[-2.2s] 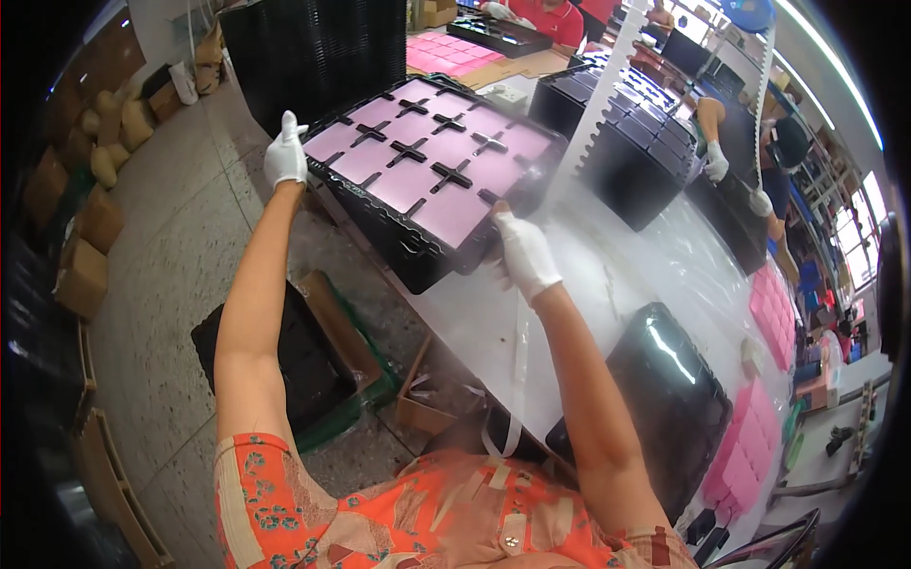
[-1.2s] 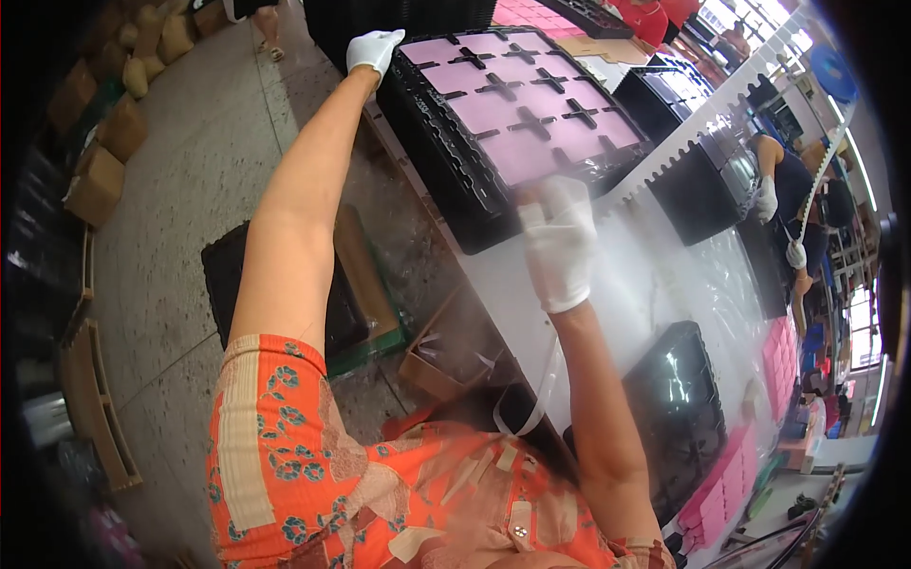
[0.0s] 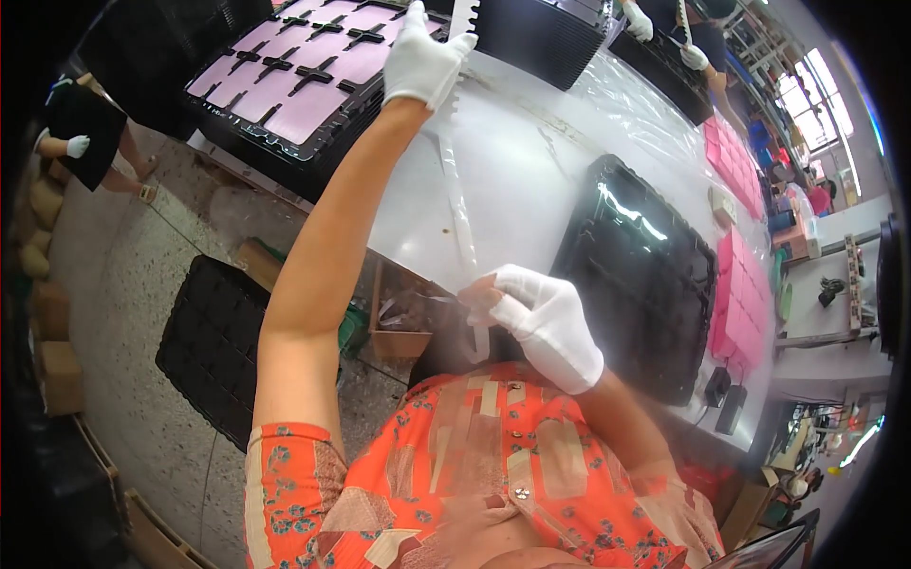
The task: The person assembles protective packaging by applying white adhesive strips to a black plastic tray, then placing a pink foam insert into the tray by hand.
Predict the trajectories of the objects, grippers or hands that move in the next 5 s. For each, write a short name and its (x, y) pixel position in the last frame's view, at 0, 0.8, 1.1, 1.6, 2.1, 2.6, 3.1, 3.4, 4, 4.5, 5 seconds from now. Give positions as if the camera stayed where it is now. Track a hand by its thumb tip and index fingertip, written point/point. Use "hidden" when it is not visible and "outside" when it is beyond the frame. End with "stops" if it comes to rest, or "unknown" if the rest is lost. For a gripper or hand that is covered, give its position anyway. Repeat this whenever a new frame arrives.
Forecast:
long white adhesive backing strip: (464, 242) (512, 289) (569, 304) (564, 319) (577, 323) (574, 309) (510, 282) (509, 289) (507, 290) (494, 270) (426, 304)
small white adhesive tab: hidden hidden hidden hidden hidden (600, 370) (597, 308) (591, 307) (589, 304) (585, 304) (469, 329)
left hand: (469, 37)/(418, 12) (517, 219)/(509, 206) (556, 330)/(563, 306) (547, 355)/(556, 334) (584, 297)/(577, 299) (572, 289)/(569, 290) (498, 255)/(508, 250) (500, 263)/(507, 259) (508, 276)/(516, 275) (502, 280)/(512, 281) (447, 331)/(444, 324)
right hand: (485, 294)/(471, 292) (593, 323)/(573, 319) (605, 290)/(581, 282) (585, 303)/(574, 301) (590, 314)/(589, 315) (610, 357)/(617, 353) (612, 305)/(610, 301) (607, 302)/(603, 298) (600, 299)/(602, 296) (595, 304)/(602, 303) (485, 325)/(486, 322)

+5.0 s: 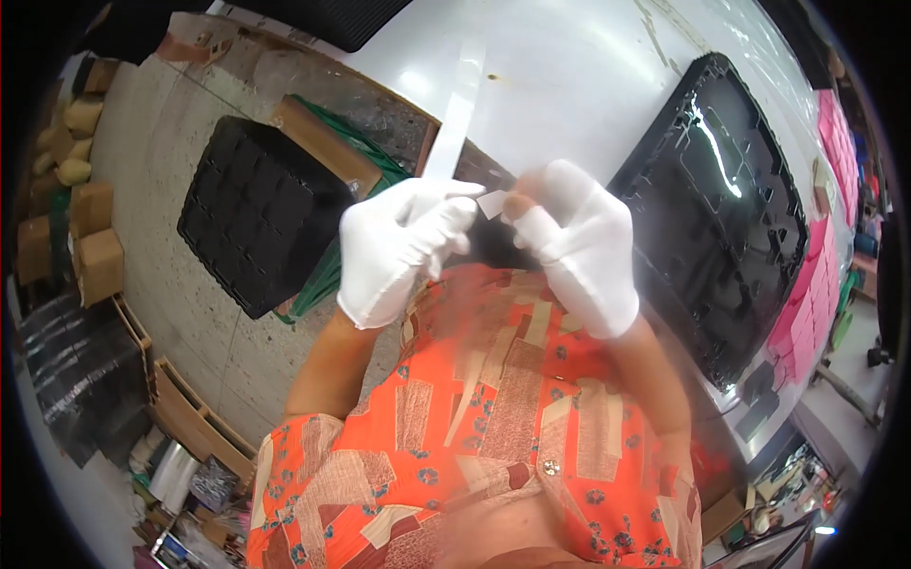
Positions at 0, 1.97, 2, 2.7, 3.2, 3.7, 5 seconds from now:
long white adhesive backing strip: (441, 164) (685, 195) (685, 195) (668, 188) (674, 204) (656, 198) (652, 193)
left hand: (462, 203)/(463, 194) (702, 206)/(714, 170) (699, 179)/(704, 149) (683, 161)/(683, 139) (675, 192)/(675, 188) (646, 191)/(654, 187) (648, 198)/(654, 197)
right hand: (516, 205)/(518, 200) (614, 296)/(608, 237) (624, 294)/(618, 229) (682, 264)/(657, 257) (699, 234)/(696, 249) (679, 223)/(689, 250) (662, 213)/(689, 231)

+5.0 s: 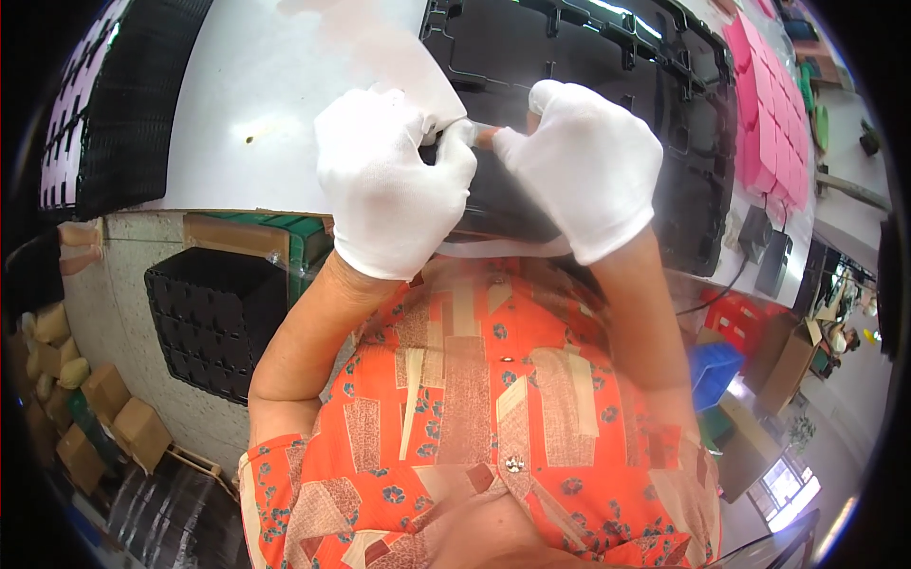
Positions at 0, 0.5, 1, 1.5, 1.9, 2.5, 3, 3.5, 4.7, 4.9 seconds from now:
long white adhesive backing strip: (458, 121) (453, 120) (463, 127) (491, 151) (498, 141) (476, 156) (453, 155) (421, 160) (422, 155) (421, 152)
small white adhesive tab: hidden hidden hidden hidden hidden (504, 179) (610, 165) outside outside outside
left hand: (454, 131)/(453, 128) (451, 129)/(441, 136) (449, 141)/(443, 142) (497, 173)/(492, 157) (513, 159)/(491, 162) (485, 169)/(484, 176) (434, 158)/(450, 145) (404, 158)/(424, 179) (422, 154)/(427, 190) (423, 147)/(426, 187)
right hand: (493, 130)/(541, 127) (494, 125)/(538, 117) (520, 150)/(548, 159) (515, 204)/(563, 113) (562, 178)/(563, 155) (516, 200)/(523, 188) (606, 177)/(609, 154) outside outside outside

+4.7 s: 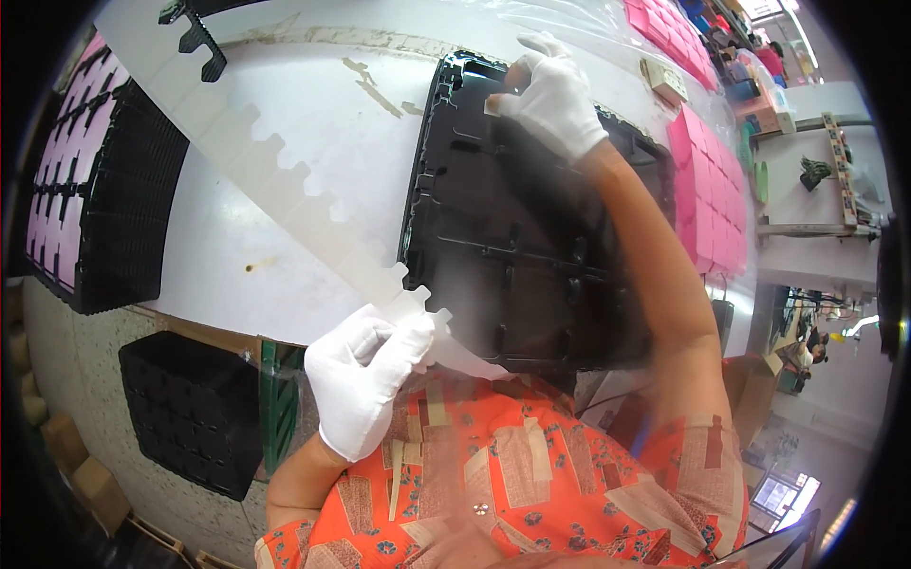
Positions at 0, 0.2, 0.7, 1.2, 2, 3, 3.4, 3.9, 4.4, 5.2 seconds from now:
long white adhesive backing strip: (416, 316) (414, 313) (429, 301) (484, 294) (470, 309) (464, 308) (463, 312) (475, 314) (478, 303) (517, 270)
small white adhesive tab: hidden hidden hidden (530, 342) (683, 234) (653, 180) (641, 174) (637, 172) (632, 168) (664, 195)
left hand: (418, 319)/(419, 343) (419, 314)/(419, 341) (431, 316)/(429, 333) (514, 345)/(501, 356) (526, 315)/(514, 314) (519, 296)/(507, 309) (519, 298)/(507, 308) (526, 309)/(516, 306) (536, 318)/(529, 302) (582, 328)/(556, 323)
right hand: (492, 101)/(514, 85) (490, 99)/(516, 83) (510, 98)/(533, 86) (524, 336)/(523, 319) (676, 238)/(683, 231) (652, 172)/(653, 173) (637, 166)/(654, 157) (630, 166)/(657, 164) (626, 164)/(651, 162) (589, 324)/(588, 321)

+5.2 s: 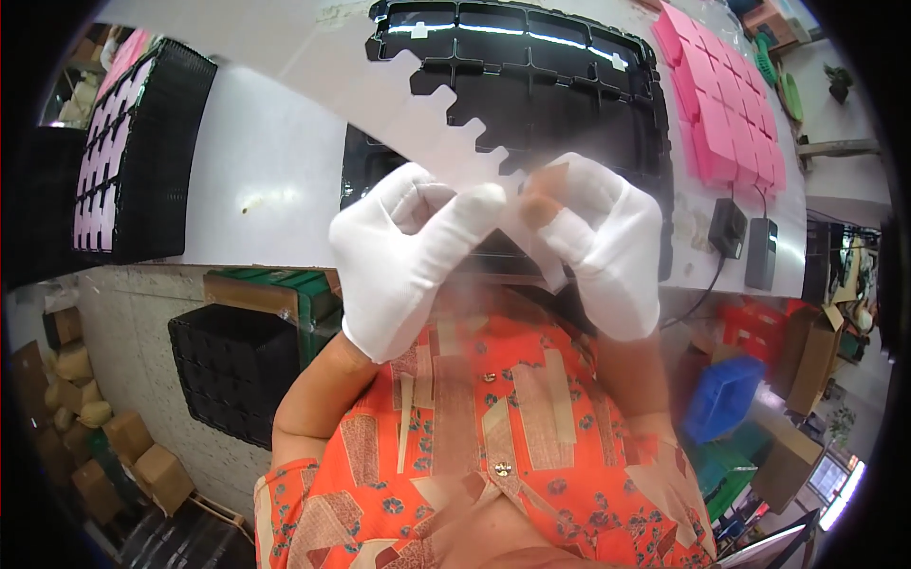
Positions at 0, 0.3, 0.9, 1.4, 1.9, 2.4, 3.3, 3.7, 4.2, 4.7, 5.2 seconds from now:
long white adhesive backing strip: (491, 185) (476, 181) (298, 239) (153, 256) (212, 221) stops
small white adhesive tab: (515, 188) (501, 220) (650, 214) (632, 228) stops
left hand: (497, 199)/(481, 205) (487, 193)/(476, 208) (187, 248)/(212, 204) (129, 264)/(136, 255) (156, 243)/(156, 235) (157, 243)/(145, 231) (340, 315)/(325, 298) (308, 304)/(305, 300) (214, 304)/(217, 278) (360, 331)/(357, 281) (508, 347)/(524, 317)
right hand: (518, 200)/(525, 201) (522, 228)/(526, 225) (657, 223)/(670, 207) (651, 220)/(655, 214) (643, 214)/(648, 208) (629, 213)/(663, 196) (630, 215)/(667, 210) (635, 216)/(646, 203) (638, 214)/(647, 212) (649, 232)/(653, 232) (644, 213)/(644, 211)

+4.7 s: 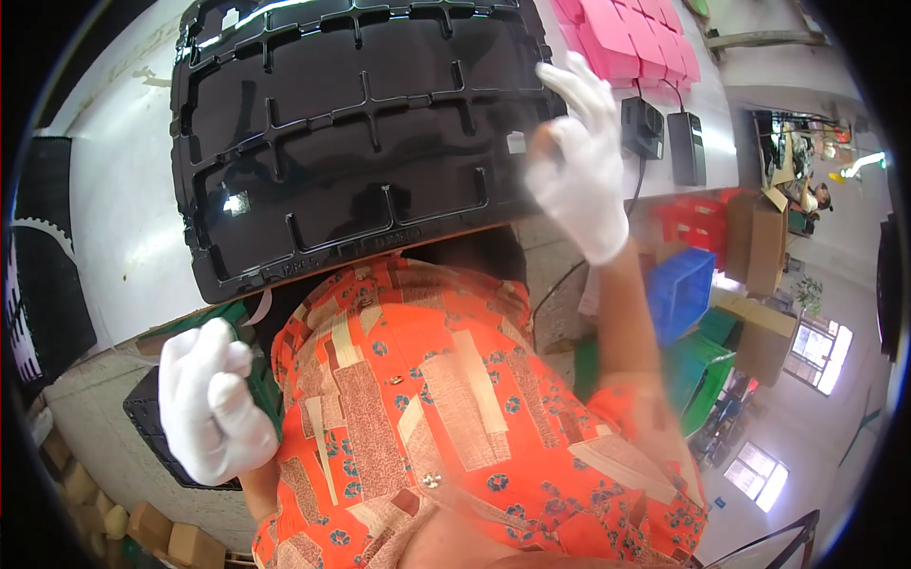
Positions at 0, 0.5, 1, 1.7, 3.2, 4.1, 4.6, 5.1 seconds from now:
left hand: (223, 375)/(205, 320) (401, 327)/(400, 293) (410, 322)/(408, 289) (416, 318)/(415, 287) (478, 301)/(459, 292) (480, 302)/(459, 289) stops
right hand: (543, 147)/(547, 147) (533, 128)/(532, 125) (531, 128)/(533, 128) (530, 146)/(536, 144) (526, 140)/(532, 136) stops

